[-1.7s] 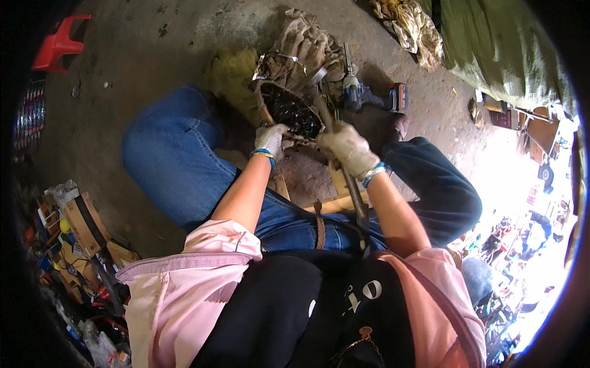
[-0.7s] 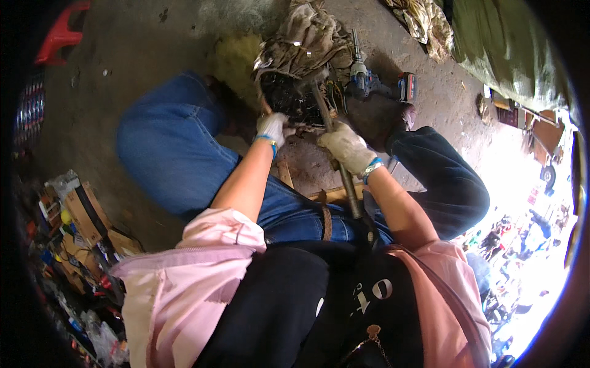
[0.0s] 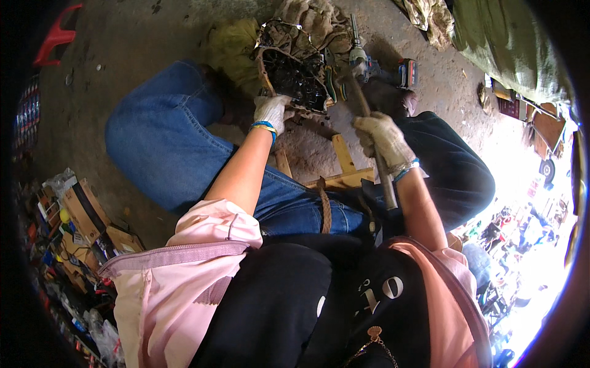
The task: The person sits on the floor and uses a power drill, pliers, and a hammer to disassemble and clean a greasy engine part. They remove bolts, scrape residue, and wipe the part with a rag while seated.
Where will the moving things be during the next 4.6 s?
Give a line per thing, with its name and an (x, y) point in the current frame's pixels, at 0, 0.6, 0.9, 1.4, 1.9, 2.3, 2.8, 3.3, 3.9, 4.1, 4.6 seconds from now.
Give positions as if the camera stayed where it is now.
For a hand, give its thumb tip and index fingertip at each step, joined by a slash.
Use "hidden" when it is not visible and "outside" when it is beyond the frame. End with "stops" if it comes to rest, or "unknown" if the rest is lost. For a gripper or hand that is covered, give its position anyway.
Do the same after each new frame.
greasy engine casing: (293, 74) (298, 61) (302, 64) (318, 68) (316, 70) (319, 65) (298, 55) (275, 50) (281, 61) stops
metal-handled hammer: (372, 136) (372, 150) (373, 141) (377, 141) (373, 143) (370, 142) (347, 126) (334, 119) stops
left hand: (284, 96)/(284, 97) (337, 93)/(308, 75) (347, 110)/(340, 87) (336, 127)/(342, 117) (337, 128)/(332, 121) (332, 121)/(323, 102) (311, 90)/(288, 69) (258, 63)/(263, 66) (268, 75)/(278, 78) (268, 77)/(279, 80) (279, 76)/(287, 80)
right hand: (356, 120)/(358, 130) (359, 141)/(360, 145) (360, 132)/(363, 136) (363, 125)/(365, 131) (359, 126)/(359, 133) (358, 130)/(359, 135) (335, 134)/(342, 121) (323, 130)/(328, 117) (332, 120)/(328, 118) (330, 119)/(327, 117) (329, 114)/(327, 117)

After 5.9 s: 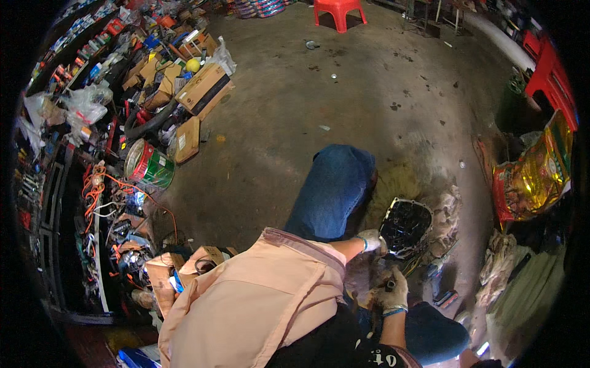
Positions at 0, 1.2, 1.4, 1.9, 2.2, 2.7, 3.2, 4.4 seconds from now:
metal-handled hammer: (391, 282) (410, 272) (432, 267) (427, 275) hidden hidden hidden hidden
left hand: (381, 249)/(383, 247) (390, 275)/(399, 270) (403, 259)/(409, 258) (412, 267)/(416, 260) (416, 270)/(421, 263) (405, 264)/(405, 261) (411, 226)/(412, 224) (403, 269)/(412, 269)
right hand: (396, 268)/(390, 269) (408, 264)/(411, 266) (418, 262)/(420, 261) (419, 265)/(410, 268) (406, 266)/(398, 258) (388, 246)/(384, 243) (383, 213)/(382, 214) (388, 253)/(382, 246)

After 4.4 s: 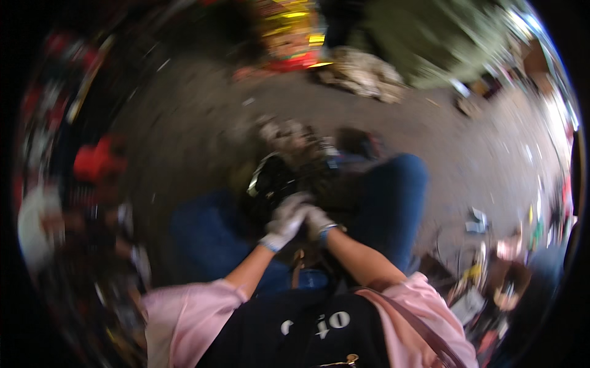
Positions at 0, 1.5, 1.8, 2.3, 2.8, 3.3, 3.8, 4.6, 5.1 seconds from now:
metal-handled hammer: hidden hidden hidden (322, 235) (335, 216) (341, 175) (327, 152) (372, 89) (407, 19)
left hand: (303, 208)/(307, 197) (237, 197)/(242, 186) (243, 200)/(249, 188) (258, 202)/(260, 189) (185, 177)/(184, 163) (211, 178)/(211, 167) (225, 198)/(225, 184) (362, 112)/(389, 122) (403, 6)/(417, 10)
right hand: (296, 210)/(290, 212) (291, 205)/(293, 210) (293, 207)/(295, 213) (307, 218)/(313, 224) (320, 207)/(323, 216) (359, 186)/(359, 178) (344, 154)/(341, 145) (439, 82)/(439, 71) unknown

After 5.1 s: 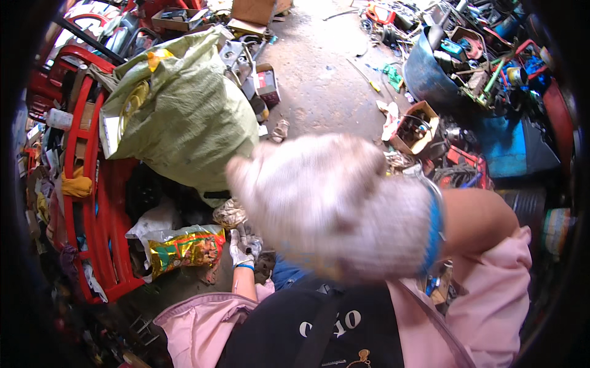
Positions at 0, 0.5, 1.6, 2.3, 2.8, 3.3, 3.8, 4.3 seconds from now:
metal-handled hammer: (244, 239) hidden (252, 89) (331, 7) (401, 11) (423, 22) (437, 25) (430, 19)
left hand: (233, 234)/(237, 229) (215, 162)/(221, 157) (252, 74)/(259, 72) (337, 9)/(344, 13) (408, 13)/(412, 26) (431, 25)/(431, 39) (442, 31)/(442, 41) (434, 24)/(436, 32)
right hand: (269, 201)/(275, 187) (196, 90)/(198, 81) outside (380, 0)/(376, 4) (404, 5)/(398, 6) (423, 16)/(419, 17) (439, 16)/(433, 18) (430, 12)/(426, 13)

